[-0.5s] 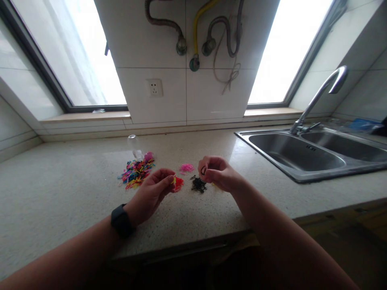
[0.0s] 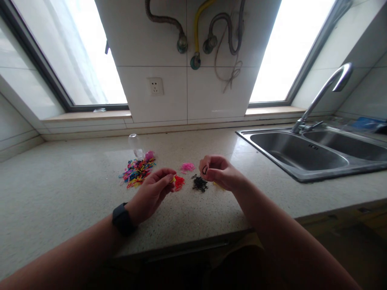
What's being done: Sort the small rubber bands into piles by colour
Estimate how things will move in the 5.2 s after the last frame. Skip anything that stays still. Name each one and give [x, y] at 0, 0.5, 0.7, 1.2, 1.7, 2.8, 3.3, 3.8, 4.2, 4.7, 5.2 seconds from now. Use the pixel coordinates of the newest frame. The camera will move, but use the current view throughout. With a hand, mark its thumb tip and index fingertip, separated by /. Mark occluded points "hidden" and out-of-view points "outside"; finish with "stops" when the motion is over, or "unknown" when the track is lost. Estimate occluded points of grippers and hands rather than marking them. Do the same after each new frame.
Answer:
black rubber band: [205, 170] [196, 175] [195, 177] hidden hidden hidden hidden hidden hidden hidden hidden
yellow rubber band: [174, 180] [173, 181] [174, 180] [174, 180] [170, 173] [178, 182] [198, 186] [225, 175] hidden hidden hidden
left hand: [173, 176]/[174, 174] [173, 176]/[173, 174] [173, 176]/[174, 174] [173, 174]/[176, 172] [172, 174]/[174, 171] [177, 182]/[176, 179] [199, 187]/[199, 186] [224, 174]/[227, 176] [204, 169]/[211, 169] [148, 160]/[151, 167] [109, 150]/[123, 160]
right hand: [205, 173]/[208, 172] [201, 177]/[203, 176] [203, 180]/[204, 180] [205, 164]/[208, 168] [207, 161]/[209, 165] [227, 147]/[227, 151] [223, 151]/[221, 154] stops

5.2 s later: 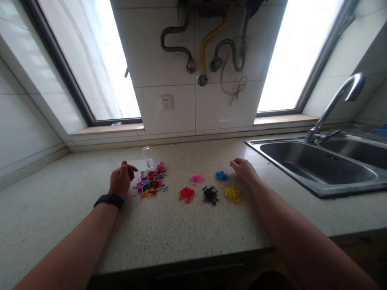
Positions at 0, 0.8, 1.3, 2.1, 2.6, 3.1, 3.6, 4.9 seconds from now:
blue rubber band: [165, 189] [165, 189] [165, 188] [221, 155] [230, 158] [229, 158] [227, 160] [221, 173]
right hand: [232, 163]/[231, 166] [227, 158]/[225, 160] [173, 194]/[168, 194] [219, 158]/[221, 155] [233, 159]/[232, 155] [232, 161]/[229, 156] [230, 161]/[227, 158] [224, 174]/[222, 173]

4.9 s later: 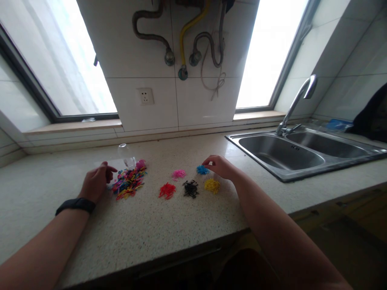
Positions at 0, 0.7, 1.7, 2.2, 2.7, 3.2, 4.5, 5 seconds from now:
left hand: [107, 163]/[116, 171] [111, 163]/[119, 172] [130, 172]/[130, 173] [132, 169]/[132, 172] [132, 171]/[132, 172] [132, 170]/[132, 169] [177, 185]/[179, 185] [176, 185]/[177, 186]
right hand: [205, 167]/[203, 166] [205, 165]/[202, 165] [204, 164]/[203, 165] [204, 163]/[203, 165] [204, 160]/[203, 161] [203, 160]/[203, 162] [179, 184]/[176, 179] [180, 181]/[177, 180]

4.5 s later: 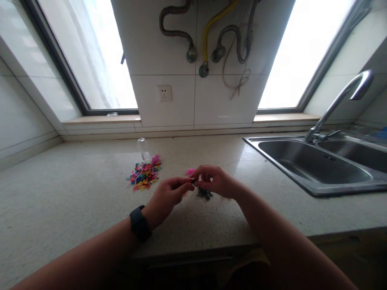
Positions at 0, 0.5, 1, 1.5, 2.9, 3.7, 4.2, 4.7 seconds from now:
black rubber band: [193, 180] [194, 179] [198, 173] [201, 168] stops
black rubber band: [192, 181] [192, 181] [193, 180] [189, 179] [200, 199] stops
left hand: [193, 184]/[195, 185] [192, 184]/[192, 186] [190, 182]/[191, 187] [185, 177]/[189, 181] [193, 201]/[194, 201] [194, 207]/[200, 199] [193, 204]/[196, 202] [194, 203]/[195, 203]
right hand: [195, 184]/[192, 179] [196, 181]/[193, 179] [199, 174]/[199, 178] [202, 170]/[202, 176] [201, 172]/[203, 176] [203, 171]/[202, 172] [204, 171]/[203, 168] [204, 174]/[202, 171]

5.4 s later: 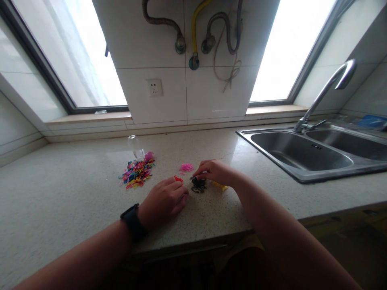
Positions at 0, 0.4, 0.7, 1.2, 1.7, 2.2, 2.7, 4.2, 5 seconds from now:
left hand: [186, 197]/[187, 198] [186, 196]/[187, 198] [186, 195]/[186, 198] [182, 190]/[181, 196] [181, 188]/[181, 196] [179, 187]/[180, 195] [179, 187]/[181, 194] [142, 150]/[149, 157] [124, 154]/[128, 157]
right hand: [197, 178]/[193, 177] [194, 177]/[196, 183] [194, 179]/[195, 185] [192, 187]/[195, 192] [191, 184]/[186, 188] [190, 187]/[183, 189] [190, 185]/[186, 187] [220, 142]/[217, 153] [218, 143]/[216, 155]

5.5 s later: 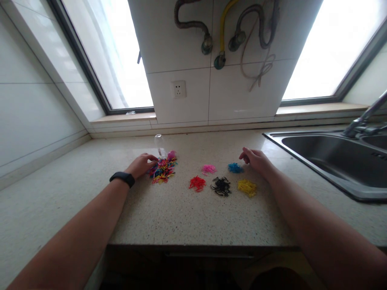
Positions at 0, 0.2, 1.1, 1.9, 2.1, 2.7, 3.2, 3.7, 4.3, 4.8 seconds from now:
small bunch of mixed-colour rubber bands: hidden hidden [160, 163] [182, 160] [201, 173] [204, 176] stops
left hand: [157, 162]/[158, 161] [158, 162]/[159, 161] [162, 161]/[160, 163] [184, 158]/[183, 160] [201, 170]/[200, 173] [203, 175]/[202, 174] stops
right hand: [243, 147]/[240, 159] [242, 148]/[240, 159] [241, 149]/[239, 159] [240, 150]/[238, 160] [239, 150]/[238, 160] [216, 173]/[218, 176] [206, 183]/[208, 178] [207, 180]/[208, 178] stops

